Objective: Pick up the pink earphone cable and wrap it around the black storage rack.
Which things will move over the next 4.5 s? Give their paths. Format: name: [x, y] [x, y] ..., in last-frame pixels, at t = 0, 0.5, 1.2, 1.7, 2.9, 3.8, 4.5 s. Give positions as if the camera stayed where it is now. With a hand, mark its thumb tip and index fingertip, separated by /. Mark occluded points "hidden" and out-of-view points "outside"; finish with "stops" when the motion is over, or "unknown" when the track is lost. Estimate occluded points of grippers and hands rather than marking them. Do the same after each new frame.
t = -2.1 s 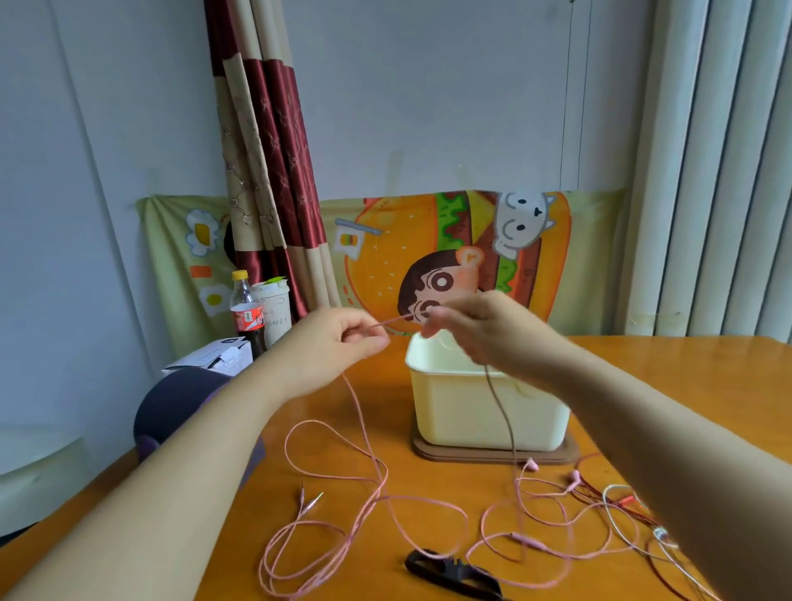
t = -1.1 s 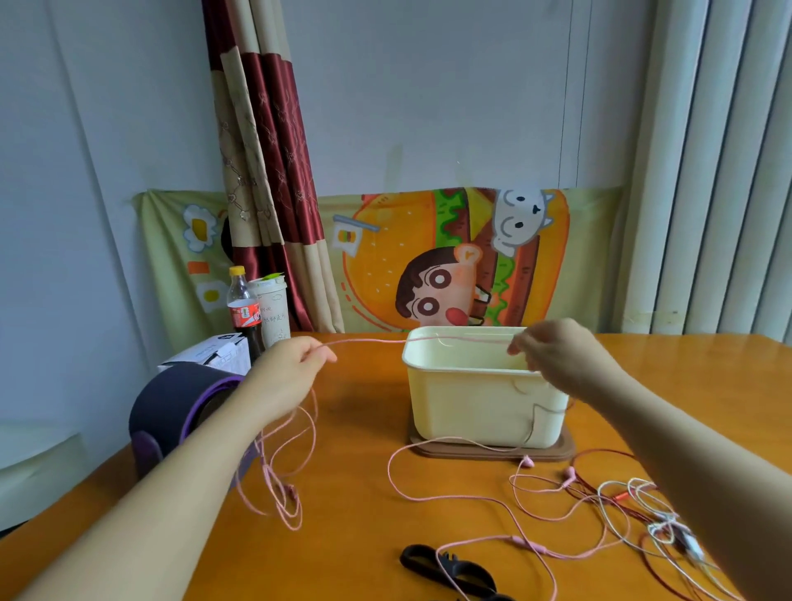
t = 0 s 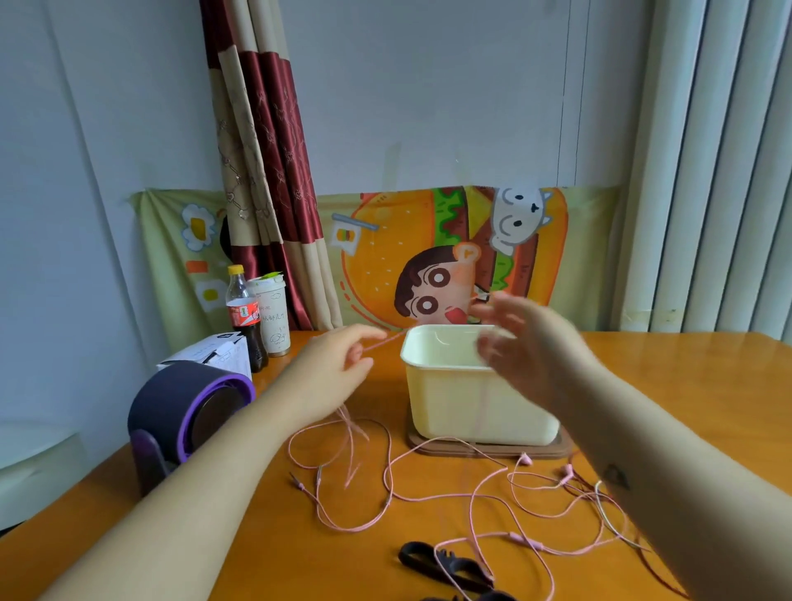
pink earphone cable: [408, 452] [419, 443] [413, 445] [383, 457] [439, 447] [443, 406] [385, 428]
left hand: [372, 356]/[391, 329] [332, 328]/[350, 353] [301, 280]/[304, 289] [298, 359]/[330, 346] [401, 490]/[408, 482] [477, 333]/[473, 337] [385, 345]/[402, 365]
right hand: [487, 302]/[479, 302] [469, 339]/[491, 330] [442, 394]/[432, 336] [381, 346]/[355, 331] [512, 419]/[508, 427] [451, 287]/[441, 280] [489, 308]/[491, 310]

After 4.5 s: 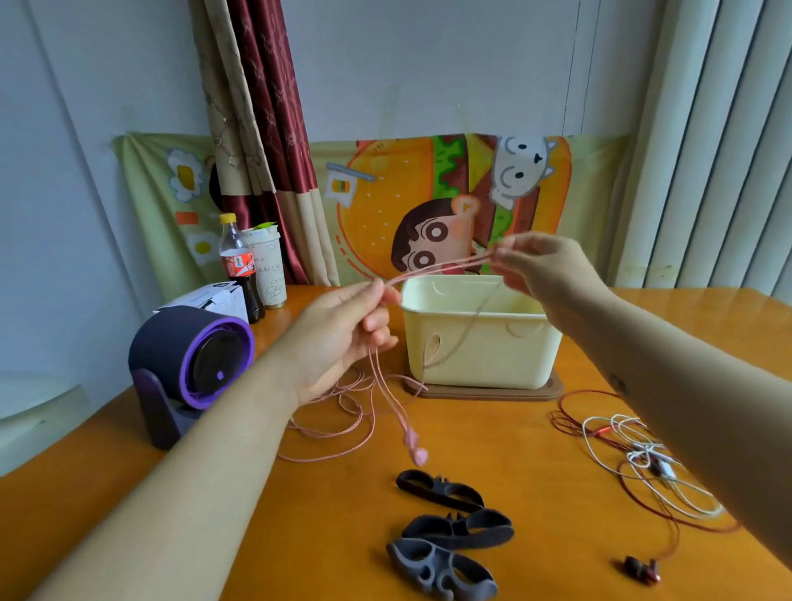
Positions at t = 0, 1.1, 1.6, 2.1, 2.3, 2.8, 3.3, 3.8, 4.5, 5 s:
pink earphone cable: [384, 366] [395, 380] [446, 374] [449, 372] [447, 368] [467, 372] [461, 378] [458, 377] [501, 388] [510, 393]
black cable storage rack: [439, 489] [427, 478] [472, 280] [477, 311] [465, 322] [452, 325] [407, 313] [471, 346] [503, 377] [506, 387]
left hand: [384, 283]/[402, 302] [385, 303]/[399, 301] [420, 248]/[490, 281] [466, 273]/[479, 305] [463, 286]/[478, 316] [459, 302]/[468, 318] [421, 281]/[412, 306] [466, 334]/[472, 335] [503, 372]/[519, 363] [513, 386]/[532, 374]
right hand: [489, 251]/[492, 252] [427, 483]/[414, 464] [488, 284]/[492, 268] [445, 347]/[443, 319] [464, 330]/[465, 343] [503, 304]/[500, 324] [508, 305]/[502, 317] [503, 307]/[498, 322] [516, 284]/[509, 300] [522, 274]/[510, 291]

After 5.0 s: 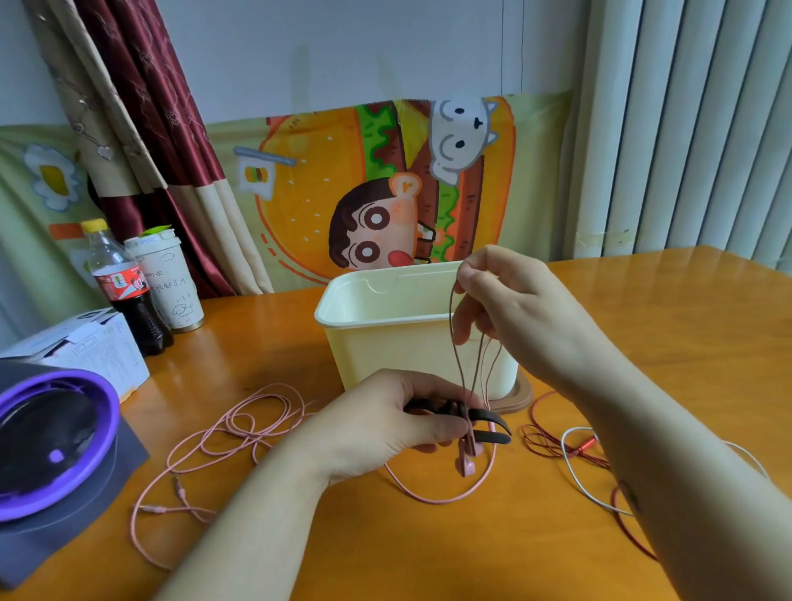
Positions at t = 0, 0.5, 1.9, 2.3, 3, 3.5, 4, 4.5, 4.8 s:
pink earphone cable: [464, 434] [463, 429] [386, 407] [387, 407] [390, 409] [384, 415] stops
black cable storage rack: [460, 419] [458, 406] [396, 323] [400, 318] [392, 319] [395, 313] [385, 314] [386, 308] [389, 301]
left hand: [468, 419]/[491, 401] [479, 408]/[483, 398] [388, 308]/[396, 304] [392, 314]/[399, 302] [382, 312]/[398, 292] [389, 313]/[395, 287] [385, 310]/[392, 295] [387, 308]/[392, 294] [383, 301]/[389, 278]
right hand: [463, 261]/[449, 287] [467, 273]/[453, 297] [382, 355]/[404, 335] [383, 352]/[405, 336] [394, 332]/[393, 329] [398, 329]/[395, 322] [388, 335]/[391, 312] [390, 336]/[380, 303] [396, 322]/[385, 305]

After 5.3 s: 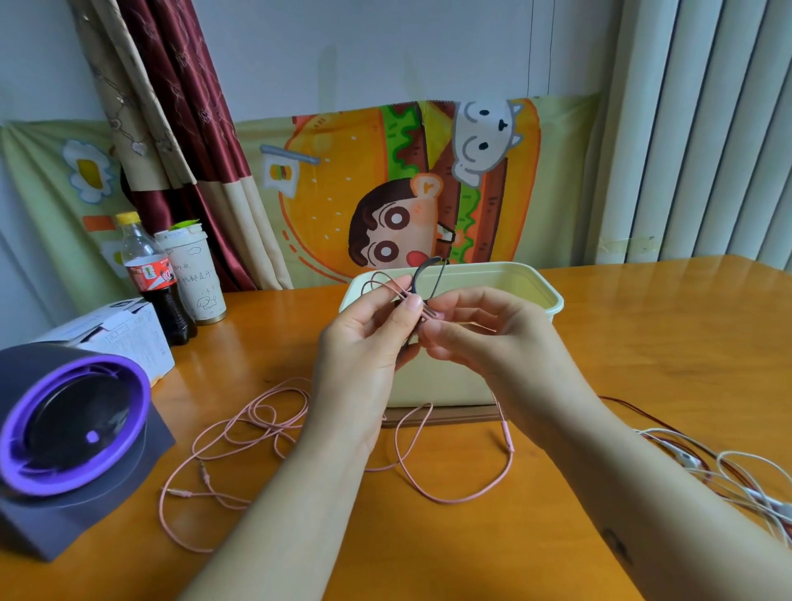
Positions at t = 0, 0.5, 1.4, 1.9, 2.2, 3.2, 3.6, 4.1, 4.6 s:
pink earphone cable: [402, 415] [405, 412] [462, 444] [439, 413] [423, 396] [407, 409] [409, 408] [411, 405] [399, 404]
black cable storage rack: [418, 295] [424, 293] [488, 419] [465, 382] [440, 352] [416, 314] [413, 319] [408, 304] [380, 304]
left hand: [415, 293]/[419, 272] [423, 306]/[424, 287] [480, 430]/[478, 372] [461, 397]/[430, 343] [462, 371]/[467, 323] [413, 305]/[422, 296] [410, 313]/[422, 299] [406, 303]/[428, 296] [385, 297]/[400, 293]
right hand: [422, 328]/[426, 315] [424, 323]/[426, 314] [435, 320]/[433, 366] [442, 309]/[414, 381] [430, 323]/[416, 356] [417, 338]/[417, 311] [425, 340]/[419, 314] [426, 337]/[427, 289] [411, 365]/[392, 366]

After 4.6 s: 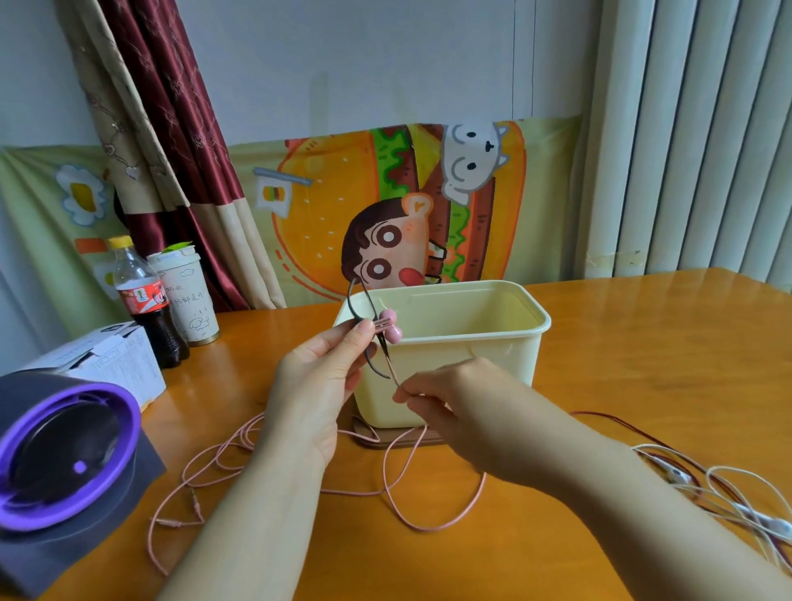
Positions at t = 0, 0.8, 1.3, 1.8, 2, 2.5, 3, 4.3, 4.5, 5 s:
pink earphone cable: [390, 427] [432, 425] [396, 426] [433, 424] [471, 413] [399, 425] [404, 422] [473, 404] [479, 402] [488, 396]
black cable storage rack: [370, 327] [467, 349] [382, 322] [455, 381] [474, 382] [389, 316] [394, 334] [475, 374] [478, 378] [484, 377]
left hand: [375, 320]/[389, 316] [469, 362]/[481, 341] [383, 321]/[398, 308] [463, 382]/[467, 371] [482, 393]/[485, 372] [389, 315]/[414, 301] [395, 327]/[416, 317] [474, 372]/[484, 355] [478, 377]/[506, 371] [485, 374]/[516, 368]
right hand: [402, 388]/[382, 388] [467, 310]/[475, 348] [407, 371]/[396, 381] [462, 320]/[480, 329] [471, 314]/[488, 336] [410, 364]/[399, 399] [431, 368]/[417, 378] [486, 284]/[514, 319] [495, 288]/[516, 325] [537, 306]/[534, 323]

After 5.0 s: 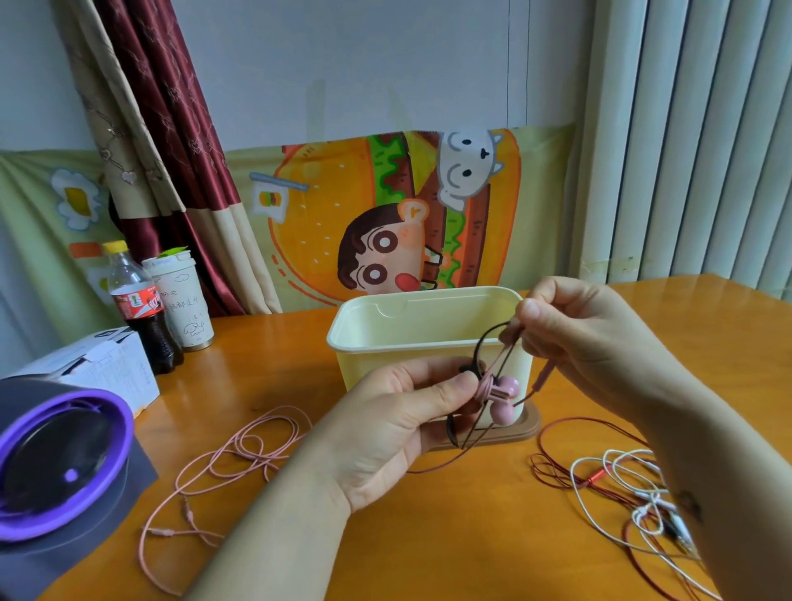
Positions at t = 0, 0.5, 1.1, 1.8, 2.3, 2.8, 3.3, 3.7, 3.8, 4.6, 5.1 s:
pink earphone cable: [483, 403] [428, 348] [445, 382] [458, 357] [394, 336] [397, 339] [471, 396] [464, 395] [464, 384] [399, 357] [438, 401]
black cable storage rack: [479, 384] [421, 332] [435, 364] [448, 342] [385, 320] [389, 331] [463, 383] [457, 384] [457, 371] [391, 345] [434, 388]
left hand: [479, 381]/[510, 375] [423, 334]/[450, 319] [445, 364]/[440, 355] [453, 346]/[457, 326] [382, 320]/[411, 311] [388, 329]/[412, 318] [458, 382]/[467, 370] [453, 380]/[468, 369] [450, 370]/[470, 356] [385, 340]/[407, 332] [423, 385]/[443, 369]
right hand: [530, 314]/[528, 331] [430, 344]/[433, 387] [449, 353]/[449, 364] [434, 347]/[436, 374] [413, 388]/[385, 387] [427, 349]/[417, 373] [495, 290]/[497, 335] [488, 291]/[485, 331] [469, 308]/[473, 351] [427, 346]/[414, 363] [466, 315]/[471, 330]

